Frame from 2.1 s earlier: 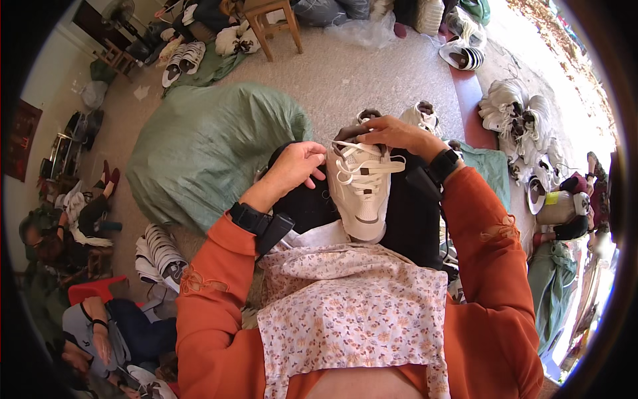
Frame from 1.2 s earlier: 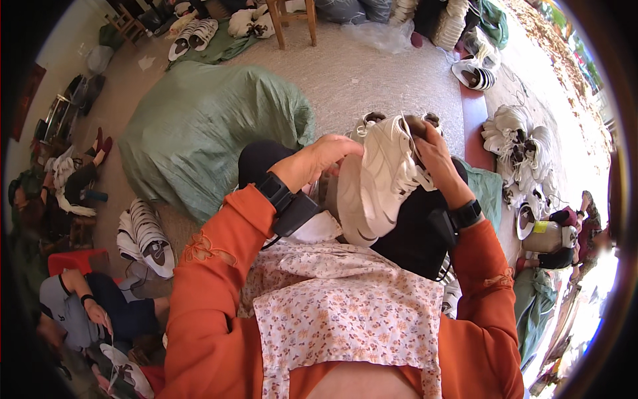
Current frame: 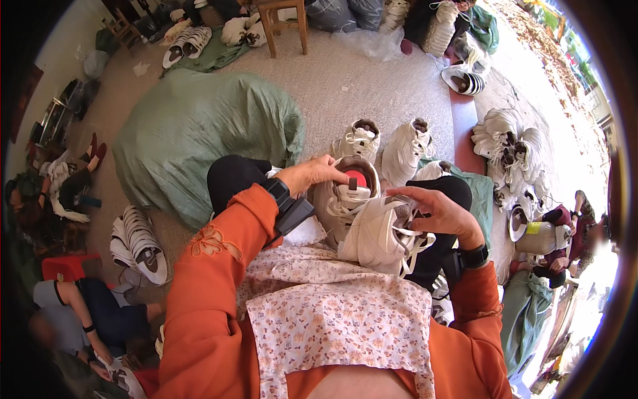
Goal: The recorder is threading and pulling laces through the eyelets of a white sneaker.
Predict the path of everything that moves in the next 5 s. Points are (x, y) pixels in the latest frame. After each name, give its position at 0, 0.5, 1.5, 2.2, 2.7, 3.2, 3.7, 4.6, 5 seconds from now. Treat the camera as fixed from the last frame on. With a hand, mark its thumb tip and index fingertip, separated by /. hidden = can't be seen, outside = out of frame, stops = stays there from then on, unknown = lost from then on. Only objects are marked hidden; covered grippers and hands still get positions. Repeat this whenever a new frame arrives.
stack of laced white sneaker uppers: (374, 224) (392, 201) (366, 138) (380, 77) (377, 101) (358, 141) stops
unlaced white sneaker upper: hidden hidden hidden hidden hidden hidden (244, 230) (243, 234) (240, 208)
left hand: (350, 181)/(336, 167) (361, 175)/(349, 162) (318, 87)/(335, 89) (327, 41)/(339, 43) (360, 82)/(368, 91) (339, 132)/(336, 134) (246, 195)/(245, 195) (230, 231)/(216, 227) (231, 212)/(215, 209)
right hand: (409, 227)/(390, 192) (439, 174)/(434, 152) (420, 112)/(403, 87) (408, 66)/(397, 47) (393, 94)/(396, 91) (363, 141)/(374, 131) (400, 140)/(405, 129) (440, 177)/(439, 162) (436, 176)/(435, 161)

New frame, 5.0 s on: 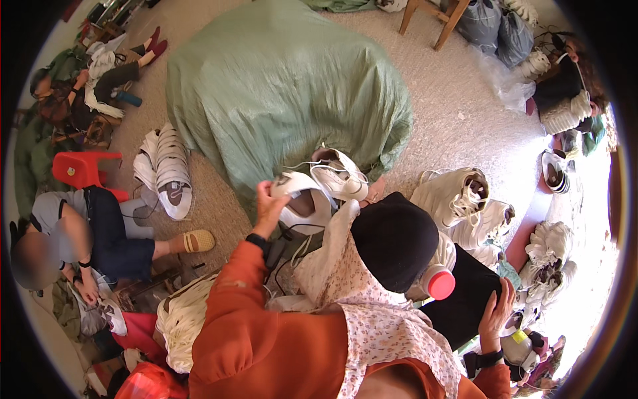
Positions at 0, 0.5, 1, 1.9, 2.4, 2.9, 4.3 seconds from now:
unlaced white sneaker upper: (303, 201) (183, 121) outside hidden hidden outside (438, 300)
unlaced white sneaker upper: (340, 174) (270, 240) (350, 376) (364, 232) (479, 252) (404, 256) hidden
left hand: (290, 197)/(272, 182) (113, 64)/(106, 38) unknown
right hand: (497, 294)/(505, 279) (490, 288)/(502, 274) (499, 292)/(518, 269) (447, 280)/(432, 252) (532, 329)/(554, 304) (431, 267)/(440, 255) (431, 291)/(448, 289)

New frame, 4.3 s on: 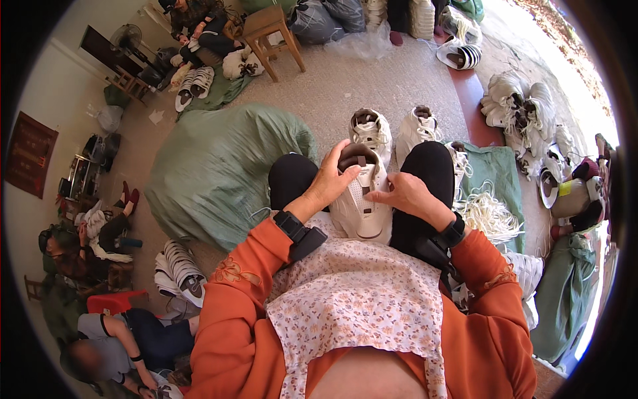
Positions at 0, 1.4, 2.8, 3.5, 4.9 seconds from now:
left hand: (358, 168)/(347, 141) (291, 192)/(286, 192) (340, 159)/(334, 151) (343, 156)/(344, 148) (355, 172)/(346, 163)
right hand: (368, 200)/(395, 193) (351, 161)/(360, 136) (342, 187)/(350, 149) (353, 164)/(363, 150) (405, 175)/(404, 155)

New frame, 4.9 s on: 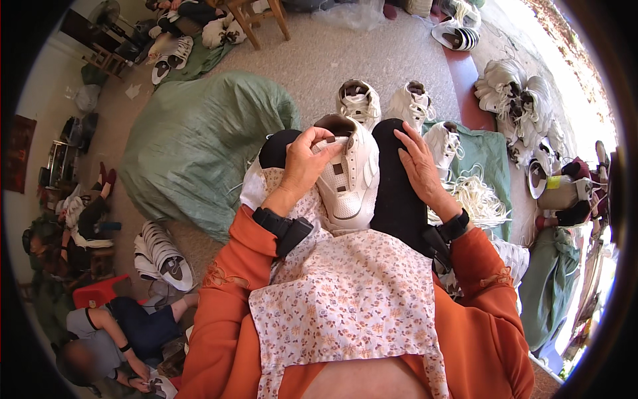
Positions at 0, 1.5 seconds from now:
left hand: (344, 149)/(334, 138) (340, 144)/(336, 118)
right hand: (398, 155)/(398, 133) (348, 131)/(350, 119)

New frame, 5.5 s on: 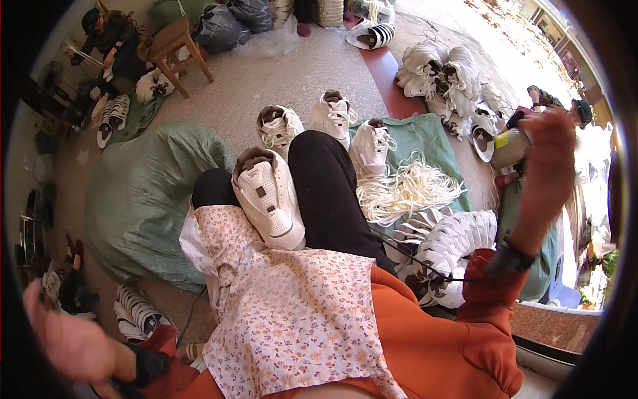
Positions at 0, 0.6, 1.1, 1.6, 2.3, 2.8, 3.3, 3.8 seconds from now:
white shoelace: hidden hidden (386, 209) (399, 204) (346, 145) (334, 187) (325, 170) (253, 194)
right hand: (523, 131)/(510, 109) (388, 214)/(389, 206) (386, 223)/(386, 214) (391, 209)/(395, 213) (350, 143)/(345, 160) (335, 179)/(340, 189) (350, 196)/(351, 183) (386, 170)/(391, 175)

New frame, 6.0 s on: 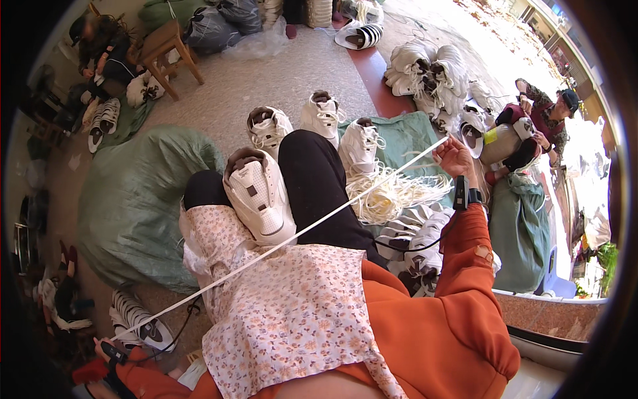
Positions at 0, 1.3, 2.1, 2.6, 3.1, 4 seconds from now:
white shoelace: (289, 240) (223, 187) (243, 255) (266, 242) stops
right hand: (453, 134)/(452, 142) (410, 101)/(400, 97) (440, 128)/(436, 126) (280, 200)/(278, 196) (281, 202)/(282, 199) (280, 205)/(278, 202)

